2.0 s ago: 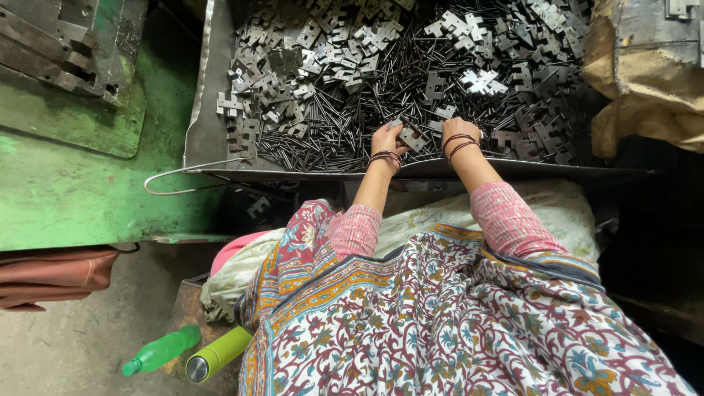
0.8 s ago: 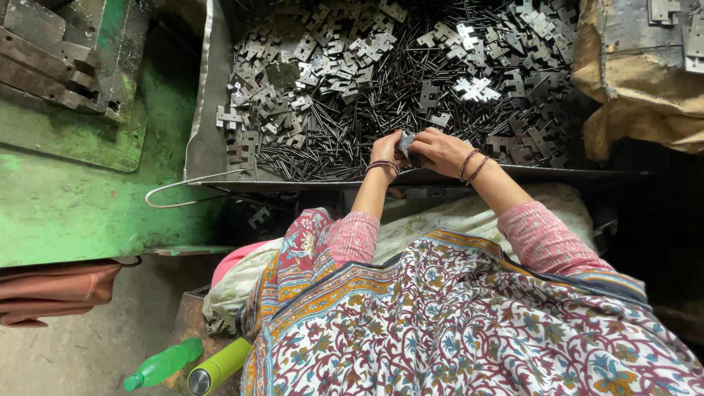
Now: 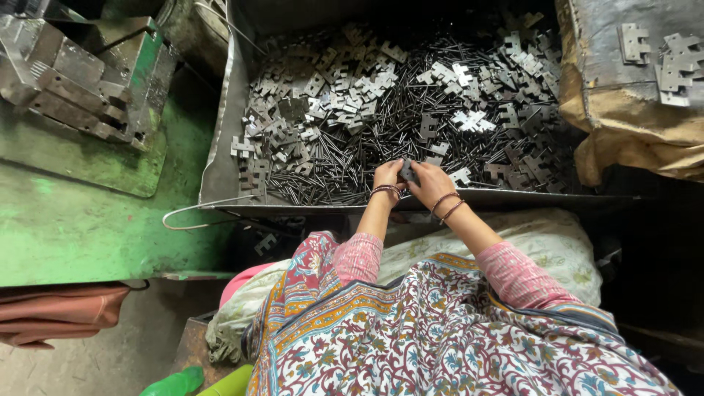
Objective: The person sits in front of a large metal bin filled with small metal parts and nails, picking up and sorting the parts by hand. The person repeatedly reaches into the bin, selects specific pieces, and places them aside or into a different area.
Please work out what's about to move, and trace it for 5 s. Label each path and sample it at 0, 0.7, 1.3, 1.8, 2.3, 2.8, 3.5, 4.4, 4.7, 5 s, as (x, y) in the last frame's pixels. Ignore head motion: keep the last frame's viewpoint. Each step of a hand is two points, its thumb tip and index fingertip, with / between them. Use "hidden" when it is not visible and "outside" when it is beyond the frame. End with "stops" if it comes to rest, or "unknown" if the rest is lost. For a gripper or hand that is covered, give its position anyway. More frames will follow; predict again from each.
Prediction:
notched steel hinge leaf: (406, 171) (417, 164) outside hidden hidden hidden hidden hidden hidden hidden
notched steel hinge leaf: (410, 173) (420, 168) (596, 3) hidden hidden hidden hidden hidden hidden hidden
left hand: (400, 160)/(405, 161) (400, 157)/(406, 152) (435, 164)/(428, 168) (437, 164)/(430, 171) (406, 160)/(403, 160) (316, 154)/(302, 153) (330, 186)/(324, 178) (345, 151)/(346, 127) (387, 143)/(386, 143) (403, 153)/(392, 149)
right hand: (409, 183)/(412, 160) (427, 175)/(428, 156) (596, 8)/outside (616, 6)/outside (443, 156)/(444, 154) (473, 153)/(472, 156) (470, 155)/(472, 158) stops

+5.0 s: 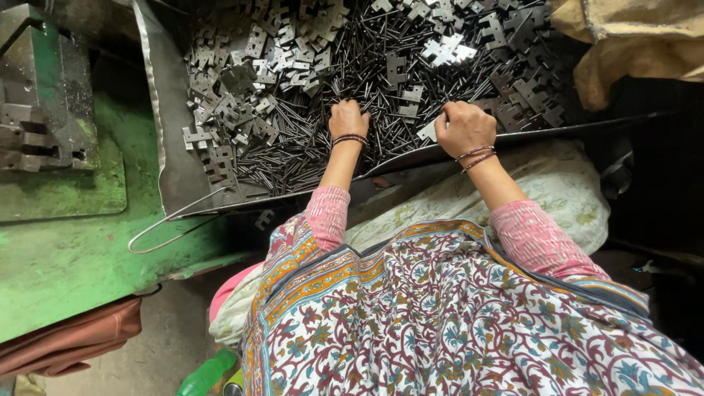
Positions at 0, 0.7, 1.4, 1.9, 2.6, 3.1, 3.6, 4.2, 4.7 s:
notched steel hinge leaf: hidden hidden (336, 88) (373, 127) (379, 125) (380, 134) stops
notched steel hinge leaf: (428, 131) (428, 131) (428, 131) (428, 131) (428, 131) (426, 132) (423, 134) (415, 141) (415, 132)
left hand: (368, 116)/(355, 113) (362, 109)/(359, 105) (341, 89)/(338, 80) (375, 116)/(370, 111) (384, 126)/(380, 113) (380, 125)/(380, 119) (374, 126)/(376, 120) (370, 125)/(373, 118) (369, 124)/(373, 117)
right hand: (442, 113)/(446, 117) (444, 113)/(448, 118) (439, 113)/(443, 117) (413, 122)/(413, 118) (391, 139)/(395, 136) (411, 124)/(415, 121) (426, 140)/(439, 119) (418, 144)/(428, 117) (424, 136)/(431, 117)

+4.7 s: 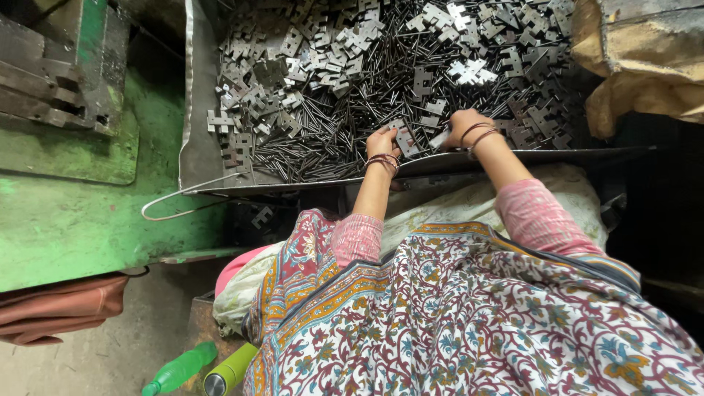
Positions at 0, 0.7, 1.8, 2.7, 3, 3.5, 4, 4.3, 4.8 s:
notched steel hinge leaf: (440, 139) (408, 135) (409, 138) (412, 131) (417, 133) hidden hidden hidden hidden
left hand: (394, 128)/(398, 122) (394, 124)/(399, 123) (396, 123)/(402, 122) (400, 123)/(402, 114) (399, 122)/(401, 114) (397, 120)/(405, 115) (392, 118)/(398, 111) (300, 119)/(299, 118) (264, 107)/(232, 93)
right hand: (447, 145)/(455, 129) (420, 147)/(411, 118) (415, 132)/(420, 130) (408, 144)/(411, 121) (409, 141)/(411, 120) outside (548, 46)/(541, 30) (447, 122)/(443, 115) (449, 118)/(443, 111)

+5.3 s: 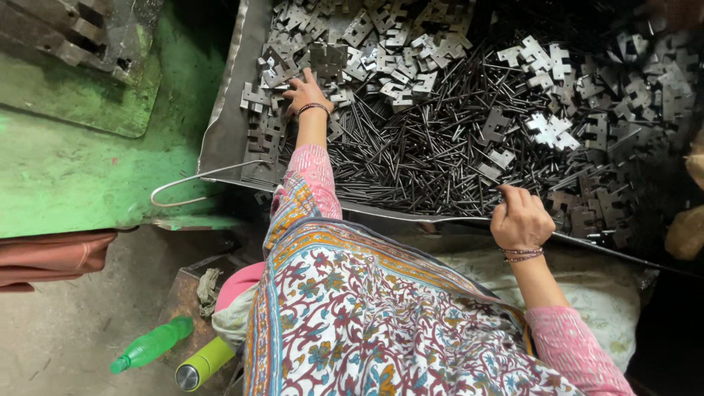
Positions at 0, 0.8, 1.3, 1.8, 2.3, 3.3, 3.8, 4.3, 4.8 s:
notched steel hinge leaf: hidden (414, 137) hidden hidden hidden (441, 169) (434, 173) stops
notched steel hinge leaf: (495, 165) (495, 165) (495, 165) (495, 165) (495, 165) (495, 165) (481, 165) (523, 172) (452, 184)
left hand: (329, 104)/(303, 68) (373, 130)/(375, 123) (409, 127)/(386, 131) (440, 133)/(449, 131) (445, 142)/(446, 142) (434, 149)/(433, 147) (440, 163)/(439, 158) (434, 156)/(441, 156) (433, 142)/(436, 163)
right hand: (504, 198)/(501, 186) (500, 199)/(501, 191) (499, 202)/(501, 194) (500, 200)/(504, 193) (500, 200)/(505, 194) (495, 195)/(496, 190) (498, 167)/(488, 153) (529, 174)/(522, 165) (460, 171)/(448, 166)

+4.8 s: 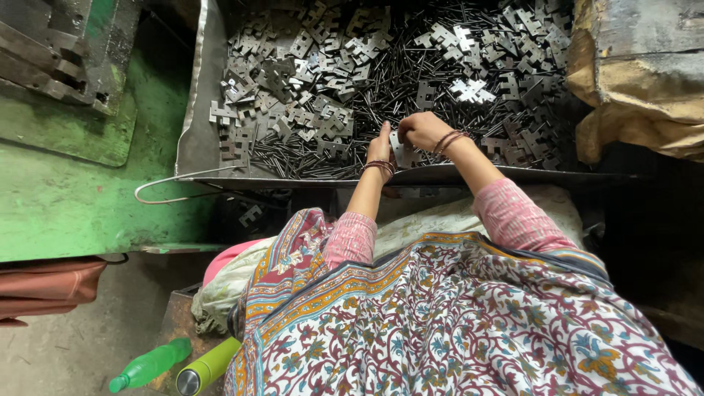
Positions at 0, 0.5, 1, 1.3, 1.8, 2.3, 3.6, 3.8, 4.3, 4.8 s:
notched steel hinge leaf: (397, 148) (399, 147) (401, 135) (408, 130) hidden hidden hidden hidden hidden hidden
left hand: (386, 121)/(393, 139) (387, 122)/(401, 136) (397, 129)/(404, 127) (397, 123)/(407, 128) (402, 128)/(407, 130) (395, 130)/(395, 128) (389, 114)/(392, 113) (388, 125)/(391, 125) (387, 132)/(395, 127) (375, 132)/(378, 131)
right hand: (410, 132)/(401, 131) (405, 133)/(394, 120) (405, 155)/(408, 132) (415, 143)/(416, 127) (635, 17)/outside unknown

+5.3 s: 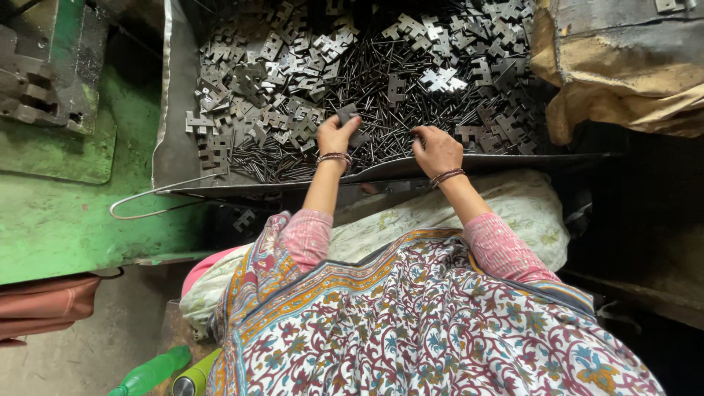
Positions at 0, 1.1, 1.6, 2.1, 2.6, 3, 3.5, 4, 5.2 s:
notched steel hinge leaf: (350, 121) (387, 124) (380, 130) (379, 131) (378, 132) (380, 132) (377, 131) (379, 132) (390, 123)
notched steel hinge leaf: (468, 135) (468, 135) (464, 136) (460, 137) (457, 137) (450, 120) (379, 131) (386, 133) (395, 123)
left hand: (358, 119)/(356, 110) (388, 136)/(383, 123) (383, 137)/(378, 123) (382, 139)/(377, 124) (380, 137)/(376, 124) (378, 135)/(378, 124) (375, 134)/(379, 124) (380, 135)/(381, 127) (373, 128)/(383, 127)
right hand: (416, 138)/(414, 132) (396, 131)/(400, 120) (427, 122)/(428, 114) (460, 135)/(472, 128) (459, 138)/(472, 131) (445, 128)/(456, 128) (390, 142)/(393, 134) (390, 137)/(388, 124) (400, 132)/(402, 122)

